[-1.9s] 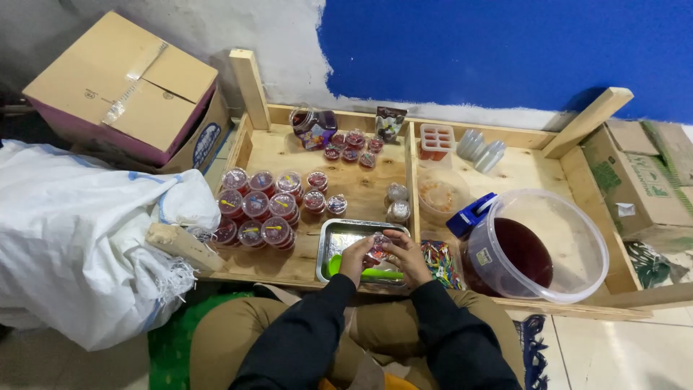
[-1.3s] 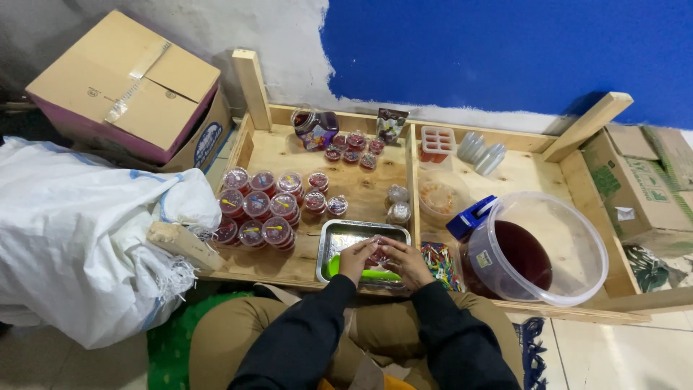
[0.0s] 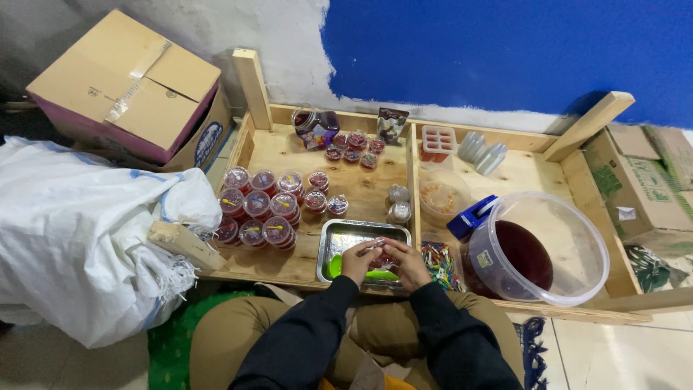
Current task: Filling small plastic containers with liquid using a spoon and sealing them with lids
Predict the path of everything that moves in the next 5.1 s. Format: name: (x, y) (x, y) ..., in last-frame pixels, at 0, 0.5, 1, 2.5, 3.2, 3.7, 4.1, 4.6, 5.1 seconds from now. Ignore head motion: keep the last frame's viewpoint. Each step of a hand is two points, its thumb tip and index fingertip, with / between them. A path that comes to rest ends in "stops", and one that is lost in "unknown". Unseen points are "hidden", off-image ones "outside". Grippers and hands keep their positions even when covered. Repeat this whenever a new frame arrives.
small lidded plastic cup of red liquid: (378, 251) (379, 250) (377, 246) (365, 238) stops
left hand: (382, 249)/(378, 241) (380, 250)/(377, 242) (368, 238)/(366, 237) (362, 237)/(354, 233) (400, 261)/(402, 254) (434, 260)/(432, 256) (439, 259)/(435, 258) (447, 257)/(443, 258) (395, 249)/(392, 248)
right hand: (383, 246)/(383, 237) (381, 246)/(382, 237) (373, 253)/(377, 234) (371, 240)/(372, 234) (431, 235)/(432, 226) (431, 252)/(433, 253) (440, 257)/(440, 259) (445, 251)/(446, 254) (399, 245)/(402, 240)

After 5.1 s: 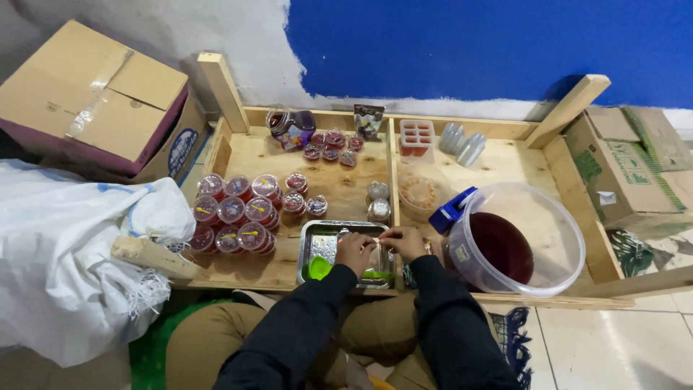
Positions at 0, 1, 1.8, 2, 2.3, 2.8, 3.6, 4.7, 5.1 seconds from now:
small lidded plastic cup of red liquid: (344, 236) (345, 238) (350, 235) (346, 219) (342, 199) (329, 185) (323, 185) stops
tiny yellow plastic spoon: (376, 239) (349, 238) (349, 230) (345, 215) (341, 196) (329, 183) stops
left hand: (375, 245)/(372, 244) (350, 257)/(342, 241) (348, 245)/(342, 222) (350, 230)/(334, 207) (344, 216)/(331, 211) (345, 207)/(336, 206) (348, 206)/(340, 204) (359, 211)/(364, 206) (361, 209)/(364, 205)
right hand: (380, 241)/(382, 236) (352, 238)/(355, 240) (355, 230)/(361, 228) (353, 215)/(360, 215) (348, 196)/(355, 196) (334, 184)/(341, 182) (333, 183)/(340, 178) (376, 211)/(384, 199) (380, 211)/(386, 198)

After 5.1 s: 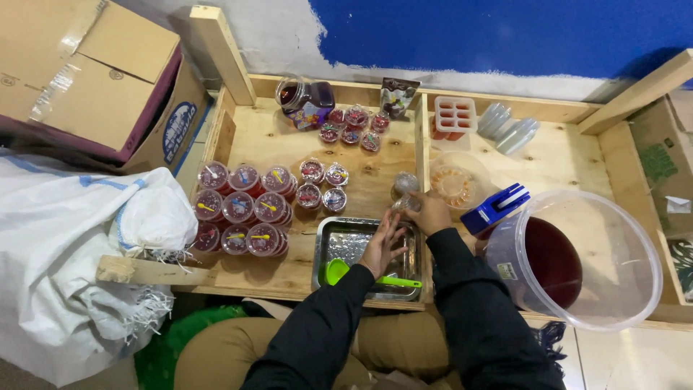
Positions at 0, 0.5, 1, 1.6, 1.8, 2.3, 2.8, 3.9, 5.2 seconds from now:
small clear plastic cup with hinged lid: (409, 205) (409, 191) (391, 249) (379, 257) (371, 253) (371, 248) (369, 250) (376, 250) (380, 252)
green plastic ladle: (376, 278) (376, 278) (376, 278) (376, 278) (376, 278) (371, 275) (385, 270) (574, 247) (555, 240)
left hand: (386, 218)/(388, 207) (386, 221)/(386, 209) (374, 245)/(376, 236) (367, 261)/(365, 248) (364, 255)/(359, 242) (361, 249)/(356, 237) (358, 249)/(353, 237) (363, 255)/(363, 242) (370, 255)/(368, 243)
right hand: (405, 210)/(412, 194) (420, 199)/(429, 184) (405, 246)/(395, 234) (394, 250)/(390, 238) (388, 256)/(392, 244) (403, 277)/(393, 266) (398, 256)/(400, 249) (578, 250)/(581, 243) (546, 236)/(549, 231)

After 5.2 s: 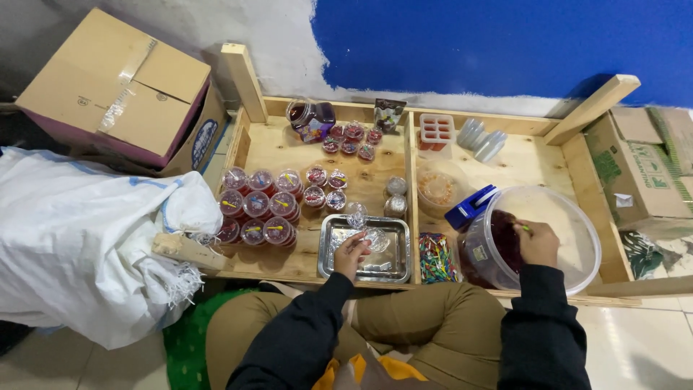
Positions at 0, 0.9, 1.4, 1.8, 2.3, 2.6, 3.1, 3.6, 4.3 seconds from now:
green plastic ladle: (523, 227) (523, 219) (514, 254) (521, 220) (514, 240) (508, 234) (512, 238) (510, 230) (512, 251)
right hand: (516, 225)/(519, 222) (523, 219)/(527, 215) (505, 232)/(512, 243) (528, 220)/(531, 220) (508, 234)/(514, 242) (517, 223)/(513, 225) (504, 237)/(508, 236) (524, 217)/(519, 221) (506, 232)/(512, 240)

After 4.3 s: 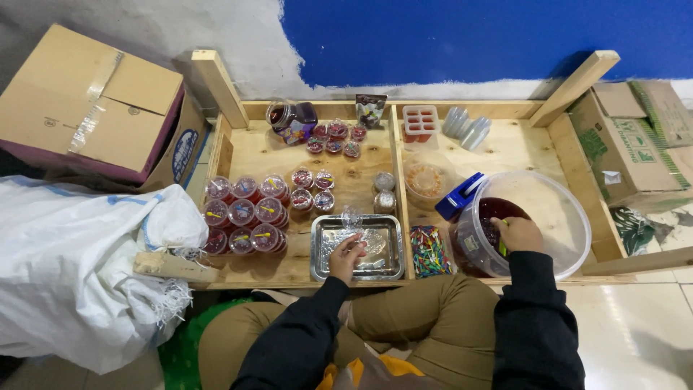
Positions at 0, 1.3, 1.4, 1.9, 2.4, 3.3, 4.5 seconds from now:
small clear plastic cup with hinged lid: (371, 241) (374, 241) (374, 241) (373, 241) (374, 242) (370, 241) (362, 221)
green plastic ladle: (501, 238) (494, 215) (498, 207) (500, 230) (510, 230) (549, 215) (397, 211)
left hand: (362, 245)/(359, 235) (364, 245)/(361, 236) (364, 246)/(361, 235) (364, 246)/(362, 236) (363, 247)/(361, 237) (358, 246)/(360, 234) (351, 225)/(349, 217)
right hand: (495, 219)/(502, 226) (509, 204)/(507, 207) (506, 206)/(509, 204) (488, 226)/(498, 230) (540, 203)/(524, 220) (637, 208)/(598, 217) (444, 199)/(424, 208)

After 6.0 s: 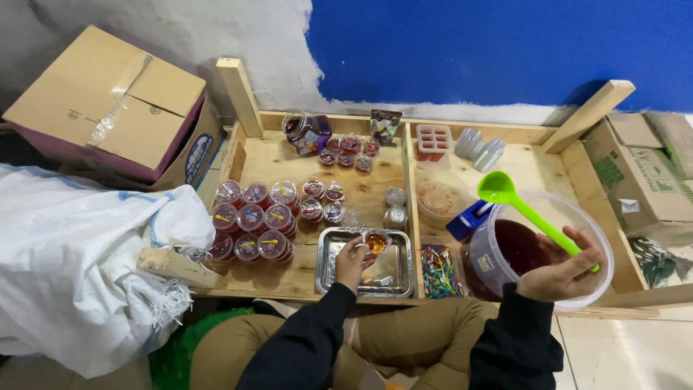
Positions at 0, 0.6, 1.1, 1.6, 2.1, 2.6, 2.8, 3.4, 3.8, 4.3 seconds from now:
green plastic ladle: (533, 218) (536, 245) (529, 259) (556, 251) (525, 237) (429, 231) (423, 231) (421, 231) (415, 232) (427, 225)
right hand: (603, 256)/(586, 235) (554, 240)/(548, 240) (566, 246)/(550, 253) (615, 255)/(592, 253) (592, 250)/(572, 247) (484, 228)/(464, 231) (476, 230)/(456, 231) (476, 231)/(457, 227) (478, 233)/(459, 228) (492, 234)/(470, 229)

